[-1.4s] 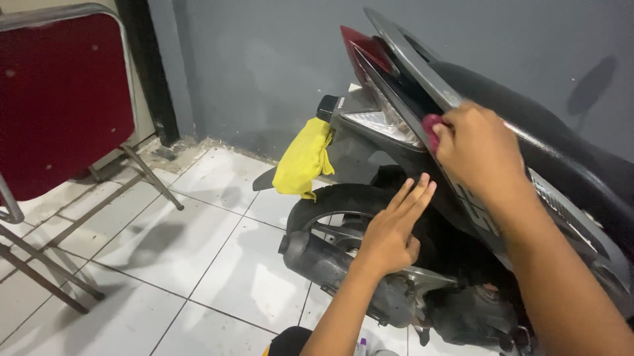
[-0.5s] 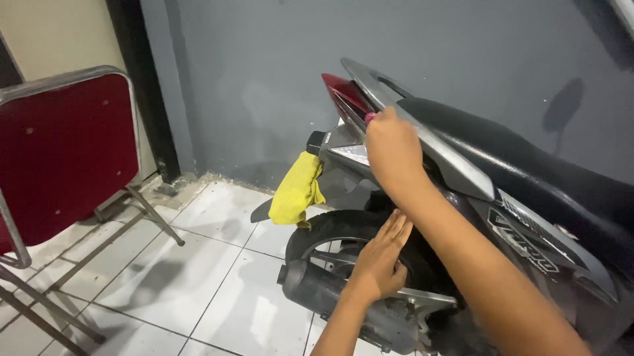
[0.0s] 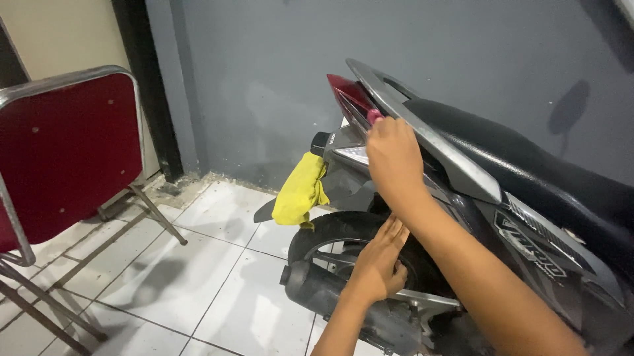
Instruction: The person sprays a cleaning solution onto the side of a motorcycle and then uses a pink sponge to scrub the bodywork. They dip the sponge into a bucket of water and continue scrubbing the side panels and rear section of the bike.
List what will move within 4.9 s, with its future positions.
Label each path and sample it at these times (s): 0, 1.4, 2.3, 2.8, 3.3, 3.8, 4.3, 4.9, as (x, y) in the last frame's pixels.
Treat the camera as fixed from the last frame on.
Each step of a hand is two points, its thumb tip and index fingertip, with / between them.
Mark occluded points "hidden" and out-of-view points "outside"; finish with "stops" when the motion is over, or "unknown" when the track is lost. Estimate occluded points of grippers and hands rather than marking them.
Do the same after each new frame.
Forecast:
pink sponge: (374, 118) (402, 140) (417, 154) (393, 131) (373, 123) (353, 109) (349, 110) (376, 137)
right hand: (389, 138)/(380, 146) (415, 171)/(406, 153) (416, 174)/(421, 164) (397, 155)/(398, 145) (379, 141)/(377, 126) (363, 124)/(356, 118) (356, 122)/(353, 120) (380, 145)/(380, 147)

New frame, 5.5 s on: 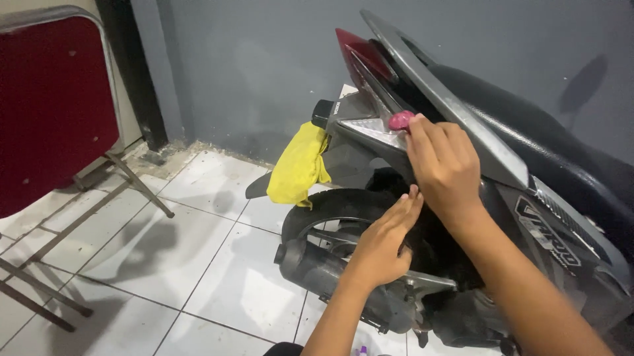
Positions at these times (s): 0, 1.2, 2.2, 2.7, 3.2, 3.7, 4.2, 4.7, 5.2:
pink sponge: (401, 121) (381, 100) (435, 156) (453, 171) (463, 187) (469, 202) (472, 200) (481, 192) (489, 210)
right hand: (412, 130)/(411, 122) (388, 110)/(390, 102) (444, 168)/(447, 161) (460, 182)/(464, 173) (471, 196)/(475, 190) (474, 212)/(480, 206) (478, 211)/(482, 202) (480, 201)/(491, 194) (493, 222)/(501, 217)

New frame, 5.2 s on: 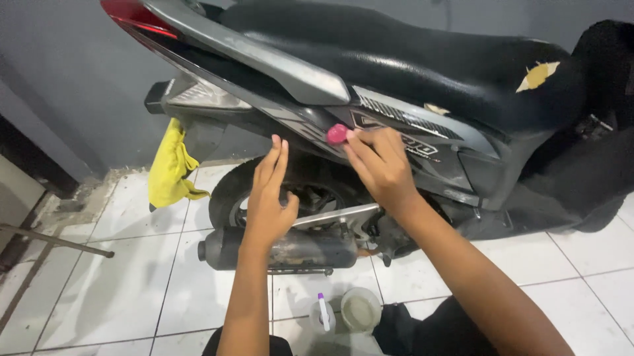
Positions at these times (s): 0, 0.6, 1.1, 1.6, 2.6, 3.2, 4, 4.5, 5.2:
pink sponge: (338, 134) (355, 149) (310, 115) (310, 121) (332, 138) (342, 144) (397, 181) (417, 192) (438, 182)
right hand: (347, 144)/(348, 137) (364, 156)/(364, 148) (316, 123)/(319, 115) (319, 130)/(321, 119) (344, 141)/(341, 130) (352, 149)/(350, 137) (405, 185)/(402, 176) (424, 190)/(422, 185) (446, 179)/(447, 175)

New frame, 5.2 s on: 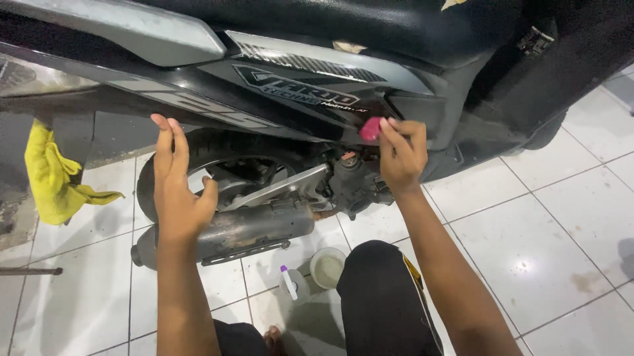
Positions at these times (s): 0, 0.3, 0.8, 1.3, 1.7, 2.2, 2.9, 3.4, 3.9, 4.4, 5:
pink sponge: (371, 130) (389, 133) (374, 150) (376, 154) (378, 127) (360, 121) (366, 103) (375, 120) (406, 131) (391, 135) (403, 136)
right hand: (379, 125)/(379, 120) (398, 132)/(397, 127) (382, 144)/(382, 144) (385, 147)/(384, 147) (386, 122)/(386, 120) (370, 117)/(368, 118) (375, 102)/(374, 99) (383, 118)/(381, 118) (412, 132)/(411, 132) (400, 136)/(399, 135) (403, 136)/(404, 132)

